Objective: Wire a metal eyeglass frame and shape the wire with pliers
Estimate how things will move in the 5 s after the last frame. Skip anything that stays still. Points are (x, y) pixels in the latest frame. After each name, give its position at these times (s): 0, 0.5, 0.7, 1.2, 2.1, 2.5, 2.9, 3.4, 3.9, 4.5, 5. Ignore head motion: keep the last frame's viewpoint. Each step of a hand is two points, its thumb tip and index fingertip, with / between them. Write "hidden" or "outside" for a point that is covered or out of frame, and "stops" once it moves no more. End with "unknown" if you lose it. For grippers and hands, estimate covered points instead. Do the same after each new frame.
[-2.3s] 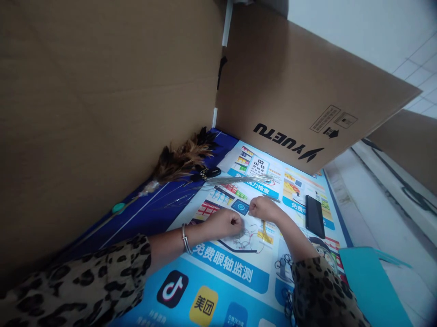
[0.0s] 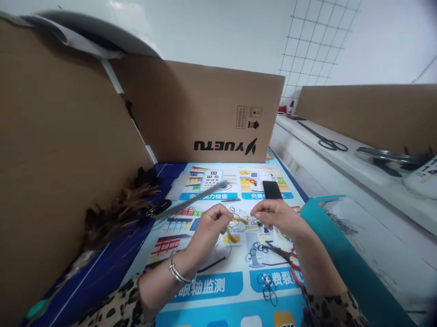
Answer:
thin looped metal wire frame: (239, 217) (237, 227) (238, 230) (239, 232) (243, 236) (245, 236) (246, 238) (244, 239) (244, 240) (243, 239) (225, 228)
left hand: (231, 217)/(230, 220) (232, 221)/(231, 225) (235, 225)/(233, 229) (235, 227)/(235, 231) (239, 230)/(238, 231) (245, 232)/(248, 228) (246, 232)/(247, 233) (245, 232)/(245, 237) (245, 233)/(245, 237) (242, 231)/(242, 236) (225, 213)/(225, 217)
right hand: (256, 214)/(253, 216) (253, 211)/(255, 213) (251, 215)/(252, 217) (249, 219)/(251, 221) (249, 219)/(251, 221) (249, 220)/(250, 222) (248, 219)/(251, 222) (246, 220)/(247, 221) (246, 220)/(247, 221) (247, 216)/(249, 219) (265, 218)/(266, 221)

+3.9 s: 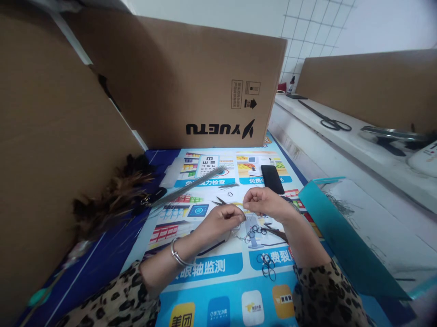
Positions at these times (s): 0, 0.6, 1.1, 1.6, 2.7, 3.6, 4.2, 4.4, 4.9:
yellow-handled needle-nose pliers: (226, 204) (226, 204) (226, 204) (222, 208) (224, 190) (222, 201) (225, 202) stops
thin looped metal wire frame: (243, 224) (242, 224) (223, 214) hidden (218, 201) (214, 206) (216, 207) stops
left hand: (244, 218)/(244, 221) (241, 217)/(241, 220) (223, 199)/(222, 203) unknown
right hand: (245, 205)/(246, 206) (246, 201)/(248, 204) (265, 202)/(266, 205) (236, 206)/(234, 206) (240, 199)/(234, 189) (242, 205)/(239, 195) (245, 204)/(240, 196) stops

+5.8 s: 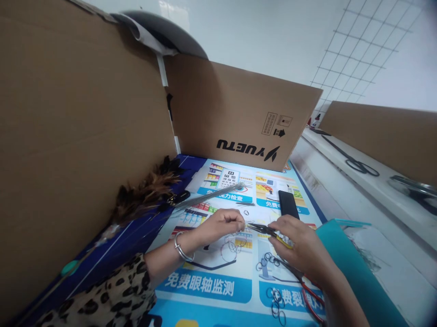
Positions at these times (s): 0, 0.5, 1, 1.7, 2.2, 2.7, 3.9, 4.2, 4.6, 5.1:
right hand: (275, 238)/(269, 226) (269, 237)/(264, 227) (267, 234)/(262, 229) (267, 234)/(262, 231) (268, 234)/(264, 236) (267, 234)/(262, 235) (266, 236)/(263, 226) (268, 240)/(263, 231) stops

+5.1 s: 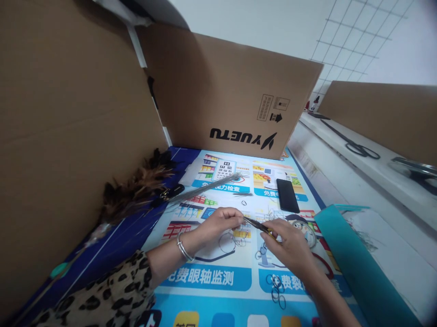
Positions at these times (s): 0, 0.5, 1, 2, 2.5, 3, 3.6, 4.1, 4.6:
yellow-handled needle-nose pliers: (263, 228) (271, 225) (268, 229) (267, 232) (266, 232) (263, 231) (266, 233) stops
left hand: (243, 220)/(243, 225) (239, 217)/(237, 222) (241, 220)/(241, 225) (243, 228)/(245, 229) (243, 230)/(244, 231) (243, 230)/(244, 233) (241, 222)/(240, 224) (241, 223)/(241, 226) (244, 228)/(243, 228)
right hand: (266, 233)/(262, 224) (273, 233)/(270, 223) (271, 233)/(267, 225) (268, 236)/(266, 229) (267, 235)/(264, 228) (265, 234)/(261, 233) (268, 239)/(266, 231) (267, 239)/(266, 230) (266, 240)/(263, 236)

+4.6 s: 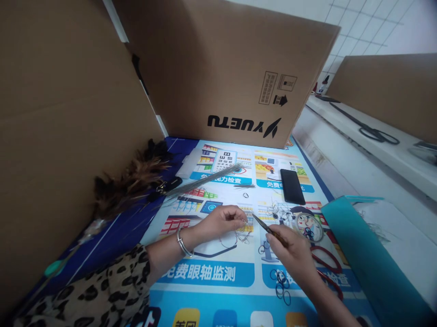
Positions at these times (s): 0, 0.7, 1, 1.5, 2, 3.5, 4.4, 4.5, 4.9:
yellow-handled needle-nose pliers: (268, 230) (264, 236) (269, 233) (265, 236) (262, 236) stops
thin looped metal wire frame: (247, 224) (244, 229) (244, 228) (244, 231) (242, 233) (241, 230) stops
left hand: (246, 223)/(244, 223) (244, 223)/(244, 223) (243, 223)/(243, 223) (245, 227)/(244, 230) (243, 228)/(242, 232) (241, 225)/(239, 228) stops
right hand: (271, 236)/(266, 231) (267, 241)/(263, 236) (272, 239)/(268, 233) (268, 242)/(265, 231) (265, 244)/(264, 231) (264, 243)/(262, 232) (262, 245)/(262, 233) (263, 246)/(262, 233) (264, 241)/(260, 235)

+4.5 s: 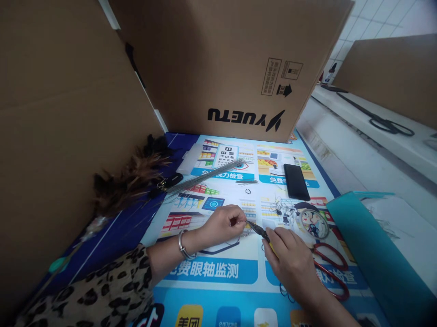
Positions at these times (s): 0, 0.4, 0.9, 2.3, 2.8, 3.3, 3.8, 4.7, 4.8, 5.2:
right hand: (267, 243)/(266, 230) (269, 239)/(264, 233) (266, 240)/(263, 240) (267, 245)/(265, 233) (266, 241)/(263, 244) (268, 242)/(265, 233) stops

